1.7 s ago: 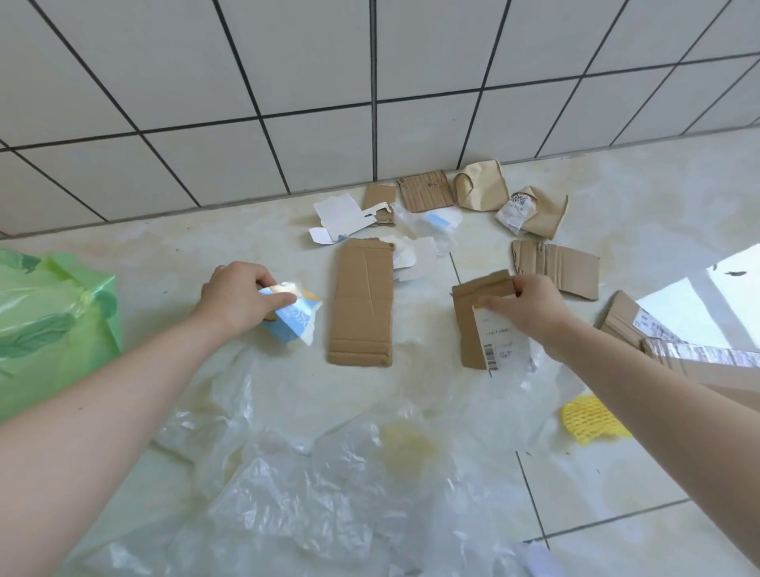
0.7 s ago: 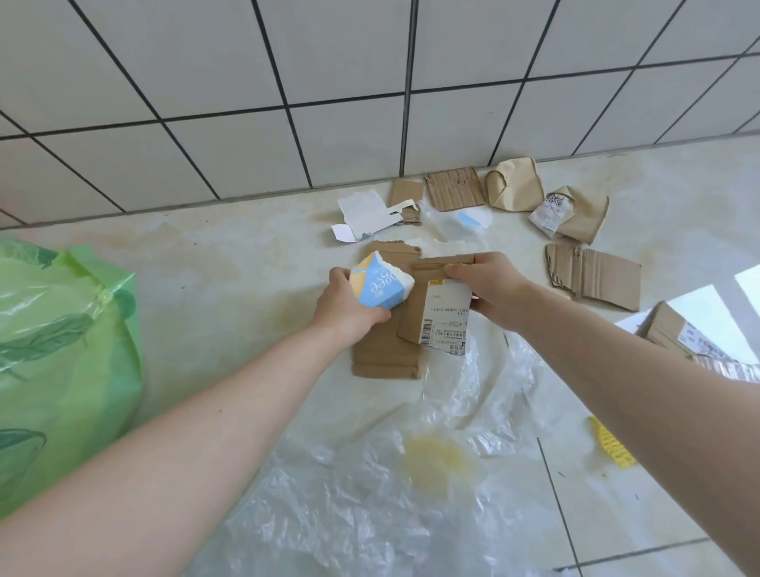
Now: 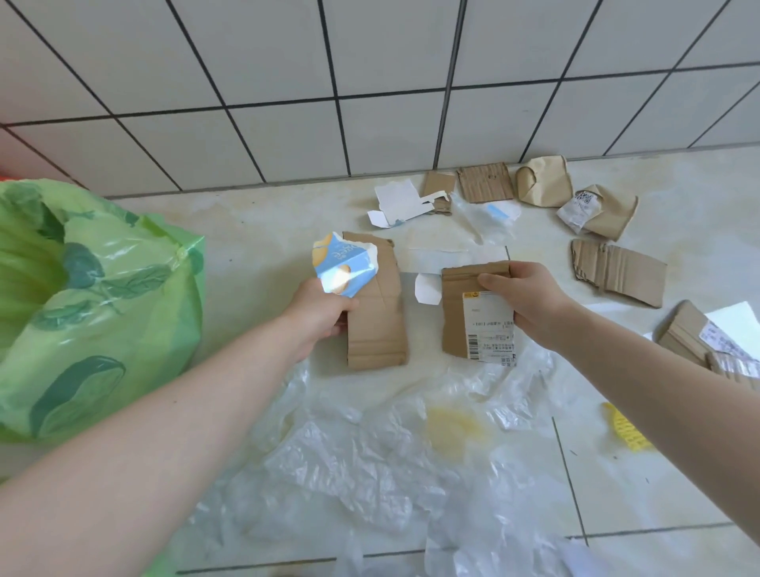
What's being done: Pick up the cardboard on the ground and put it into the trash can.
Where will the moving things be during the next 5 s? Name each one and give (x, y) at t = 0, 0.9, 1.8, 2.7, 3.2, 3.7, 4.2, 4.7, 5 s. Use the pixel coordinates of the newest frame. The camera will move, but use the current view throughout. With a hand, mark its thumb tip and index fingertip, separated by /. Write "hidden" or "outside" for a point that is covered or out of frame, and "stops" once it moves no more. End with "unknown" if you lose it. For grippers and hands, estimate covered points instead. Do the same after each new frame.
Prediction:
blue and yellow snack carton: (344, 264) outside outside outside outside outside hidden hidden hidden
cardboard piece with large shipping label: (479, 314) outside outside outside outside outside hidden hidden hidden
long flat cardboard panel: (375, 307) outside outside outside outside outside outside hidden hidden
torn white paperboard: (445, 262) (259, 459) outside outside outside outside hidden hidden hidden
left hand: (356, 305)/(350, 289) outside/(9, 555) outside outside outside outside outside (340, 405)/(351, 403) (394, 296)/(400, 300)
right hand: (482, 281)/(473, 277) (413, 543)/(387, 509) outside outside outside outside outside (562, 368)/(545, 332) (549, 286)/(542, 270)

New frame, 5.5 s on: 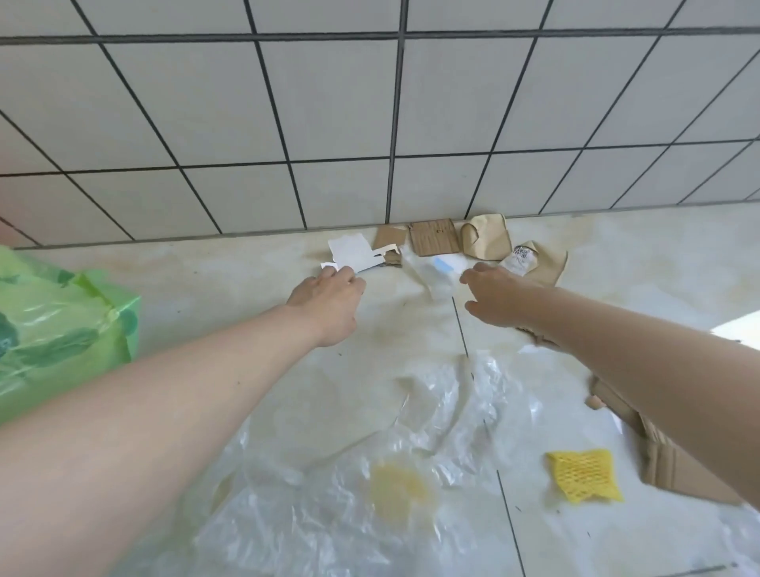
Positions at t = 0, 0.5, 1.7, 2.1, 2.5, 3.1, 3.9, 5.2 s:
flattened blue and white box: (354, 252) (367, 249) (377, 190) (396, 240) (393, 245) (385, 216) (370, 247) (495, 246)
small cardboard rectangle: (389, 240) (389, 240) (389, 240) (397, 253) (405, 265) (381, 201) (367, 230) hidden
square corrugated cardboard piece: (433, 237) (428, 254) (457, 264) (436, 317) (432, 328) (401, 332) (390, 350) (598, 300)
small white card with blue patch: (445, 267) (445, 267) (445, 267) (445, 267) (428, 290) hidden hidden (626, 326)
left hand: (345, 305)/(355, 287) (357, 279)/(365, 243) (377, 211)/(370, 211) (405, 246)/(386, 245) (394, 252)/(379, 247) (377, 231)/(374, 228) (354, 262)/(353, 257) (498, 254)/(483, 231)
right hand: (471, 299)/(470, 282) (445, 278)/(422, 270) (469, 259)/(470, 263) (448, 302)/(444, 297) (447, 308)/(439, 299) (414, 320)/(423, 305) (415, 326)/(395, 313) (619, 310)/(624, 301)

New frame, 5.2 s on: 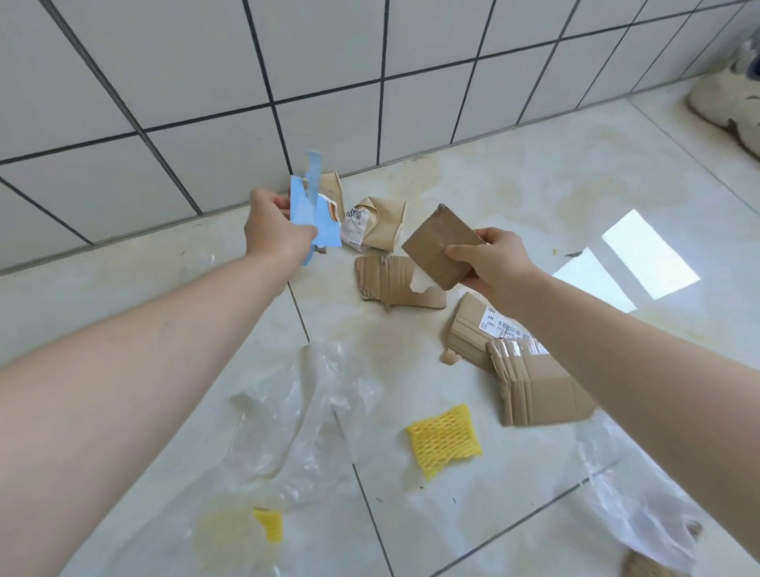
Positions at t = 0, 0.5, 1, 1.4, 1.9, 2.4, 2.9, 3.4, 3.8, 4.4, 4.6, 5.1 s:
flattened blue and white box: (313, 214) (307, 184) (309, 188) (297, 184) (327, 174) (327, 179) (124, 231) hidden hidden hidden hidden hidden
square corrugated cardboard piece: (442, 246) (388, 215) (379, 227) (382, 227) (392, 234) (389, 235) (261, 265) outside hidden hidden hidden hidden
small white card with blue patch: (420, 280) (367, 240) (352, 244) (353, 244) (365, 250) (363, 250) (193, 316) hidden hidden hidden hidden hidden
crumpled tan paperboard: (330, 193) (330, 193) (338, 196) (334, 198) (353, 196) (348, 211) (194, 260) outside hidden hidden hidden hidden
crumpled tan paperboard with label: (374, 224) (374, 224) (355, 214) (358, 211) (374, 216) (372, 217) (218, 245) outside hidden hidden hidden hidden
left hand: (311, 224)/(289, 201) (318, 193)/(306, 192) (319, 195)/(306, 195) (310, 196)/(299, 195) (339, 182)/(331, 181) (335, 190)/(325, 188) (147, 240)/(137, 233) outside unknown
right hand: (448, 254)/(456, 243) (390, 222)/(397, 216) (381, 234)/(390, 231) (385, 234)/(394, 230) (395, 240)/(403, 237) (394, 239)/(401, 235) (269, 266)/(278, 245) outside unknown

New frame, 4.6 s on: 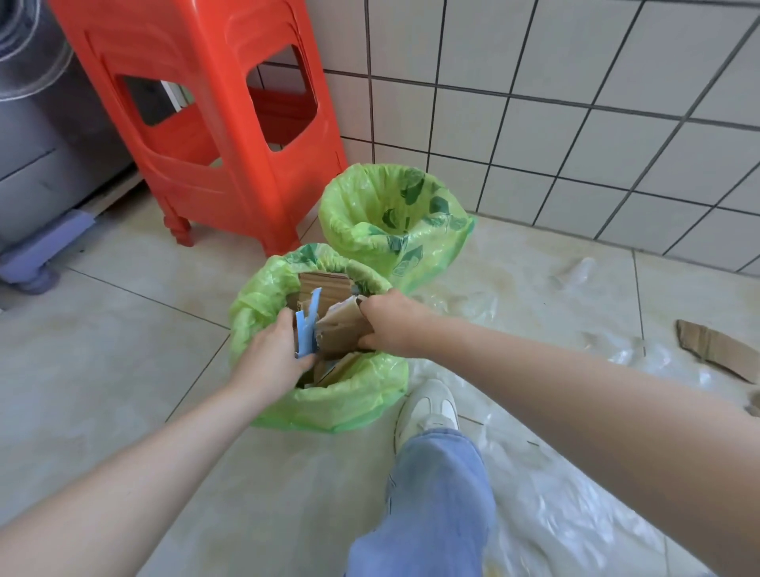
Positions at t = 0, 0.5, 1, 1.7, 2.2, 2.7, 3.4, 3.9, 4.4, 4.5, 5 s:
flattened blue and white box: (305, 326) (328, 316) (355, 304) hidden hidden hidden hidden hidden hidden hidden hidden
crumpled tan paperboard: (377, 295) (377, 312) (393, 311) hidden hidden hidden hidden hidden hidden hidden hidden
creased cardboard rectangle: (717, 349) (717, 349) (717, 349) (717, 349) (726, 354) (675, 358) (734, 327) (746, 473) (748, 495) (757, 497) outside
folded cardboard piece with white label: outside outside outside outside outside (743, 396) outside outside outside outside outside
large taped cardboard panel: outside outside outside outside outside outside outside (746, 487) (729, 485) (736, 487) (749, 430)
left hand: (318, 352)/(295, 333) (387, 311)/(387, 286) (617, 399)/(621, 391) (668, 370)/(667, 370) (731, 352)/(731, 327) (698, 366)/(693, 330) outside outside outside outside outside
right hand: (362, 336)/(369, 319) (553, 371)/(539, 359) outside outside outside (726, 403)/(752, 391) outside outside outside outside outside

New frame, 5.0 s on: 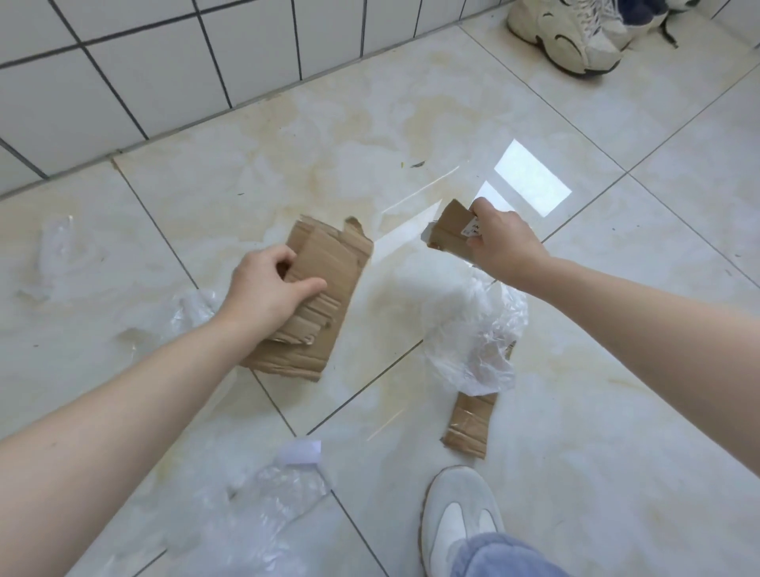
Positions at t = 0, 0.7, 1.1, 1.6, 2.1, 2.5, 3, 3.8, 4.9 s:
creased cardboard rectangle: (315, 285) (287, 489) (242, 488) (306, 450) (332, 446) (333, 448) (342, 456) (358, 488) (400, 447)
folded cardboard piece with white label: (457, 231) (477, 441) (474, 389) (479, 393) (455, 396) (429, 412) (416, 415) (425, 416) (447, 361)
large taped cardboard panel: (306, 312) (277, 506) (242, 515) (304, 478) (333, 476) (335, 478) (336, 486) (352, 519) (378, 497)
narrow taped cardboard strip: (471, 419) (492, 358) (504, 323) (504, 322) (473, 319) (443, 326) (429, 328) (437, 331) (398, 349)
grey and white paperboard scrap: (430, 232) hidden hidden hidden (410, 393) (392, 404) (363, 420) (374, 420) hidden
crumpled clear plastic bag: (475, 331) (475, 331) (475, 331) (475, 331) (438, 285) (425, 287) stops
left hand: (326, 280)/(306, 275) (298, 483)/(275, 420) (261, 468)/(233, 448) (319, 438)/(309, 429) (348, 434)/(333, 427) (344, 437)/(321, 429) (354, 445)/(333, 433) (371, 477)/(351, 467) (410, 449)/(384, 423)
right hand: (481, 233)/(477, 219) (474, 438)/(480, 438) (467, 383)/(464, 369) (468, 378)/(478, 366) (450, 388)/(454, 365) (420, 401)/(422, 376) (406, 407)/(405, 388) (416, 404)/(417, 394) (462, 360)/(430, 341)

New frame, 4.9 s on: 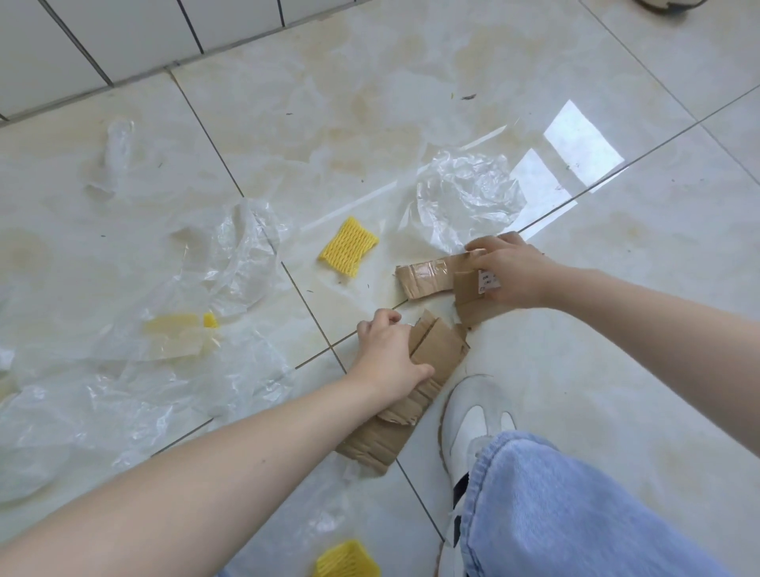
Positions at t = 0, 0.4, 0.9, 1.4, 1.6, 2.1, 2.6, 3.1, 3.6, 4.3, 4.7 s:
creased cardboard rectangle: (425, 363) (448, 363) (440, 372) (444, 380) (476, 353) (446, 386) (441, 376) (332, 334) outside hidden hidden
folded cardboard piece with white label: (479, 289) (484, 296) (488, 301) (493, 312) (503, 313) (517, 318) (525, 323) (455, 287) (301, 294) hidden hidden
large taped cardboard panel: (398, 410) (411, 419) (408, 408) (411, 409) (414, 422) (414, 410) (409, 398) (305, 362) outside hidden hidden
narrow taped cardboard strip: (430, 277) (436, 298) (437, 301) (441, 308) (449, 300) (464, 305) (471, 301) (383, 263) (122, 228) hidden hidden
left hand: (435, 363)/(412, 340) (452, 367)/(425, 355) (450, 382)/(445, 360) (480, 376)/(474, 373) (474, 375)/(476, 362) (459, 365)/(460, 356) (465, 363)/(460, 363) (353, 321)/(348, 293) outside unknown
right hand: (493, 291)/(463, 272) (491, 292)/(477, 281) (495, 296)/(478, 286) (501, 310)/(489, 302) (510, 309)/(502, 303) (521, 316)/(515, 307) (528, 322)/(523, 310) (451, 285)/(448, 271) (269, 295)/(271, 281) unknown

